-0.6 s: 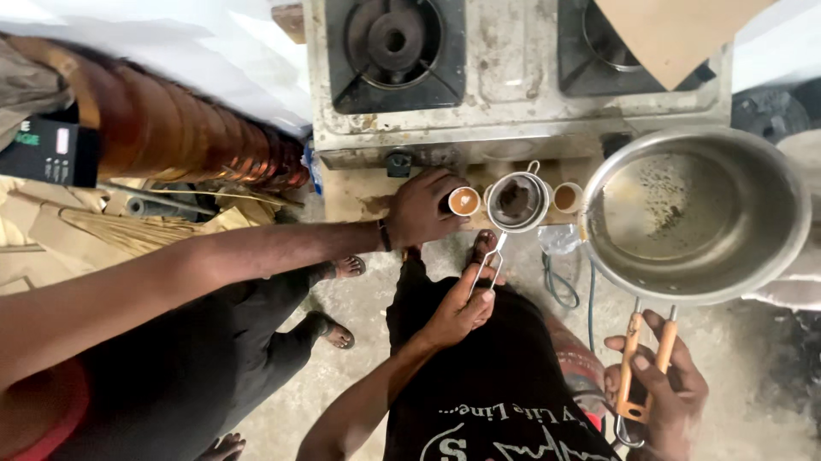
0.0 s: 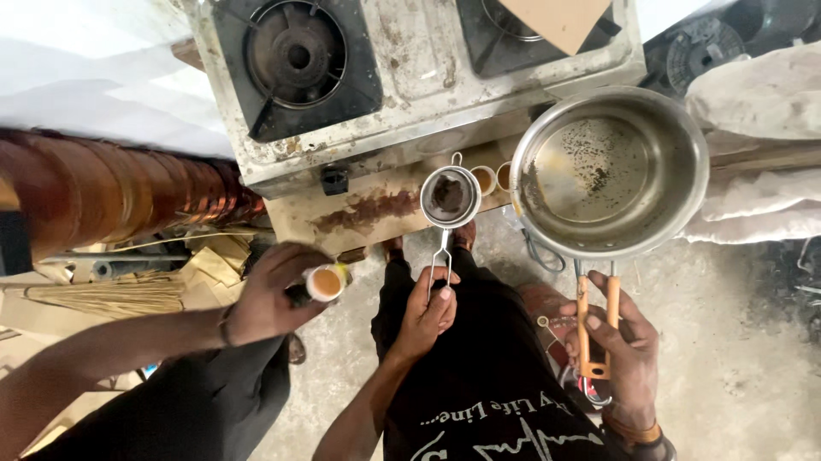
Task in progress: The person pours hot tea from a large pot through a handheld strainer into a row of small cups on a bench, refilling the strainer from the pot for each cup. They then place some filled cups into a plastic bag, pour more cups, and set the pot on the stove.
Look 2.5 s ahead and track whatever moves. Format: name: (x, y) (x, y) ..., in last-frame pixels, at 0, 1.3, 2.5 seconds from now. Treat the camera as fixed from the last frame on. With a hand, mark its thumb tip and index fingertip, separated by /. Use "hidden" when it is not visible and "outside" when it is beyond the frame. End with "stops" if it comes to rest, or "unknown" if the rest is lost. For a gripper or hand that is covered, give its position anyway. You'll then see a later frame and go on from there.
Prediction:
steel pot with orange handle: (608, 177) (333, 62) (244, 23)
small metal tea strainer: (450, 200) (358, 98) (273, 23)
left hand: (448, 286)/(454, 278) (295, 218)/(263, 185) (389, 255)/(382, 231)
right hand: (592, 318)/(594, 276) (424, 202)/(406, 163) (409, 226)/(420, 196)

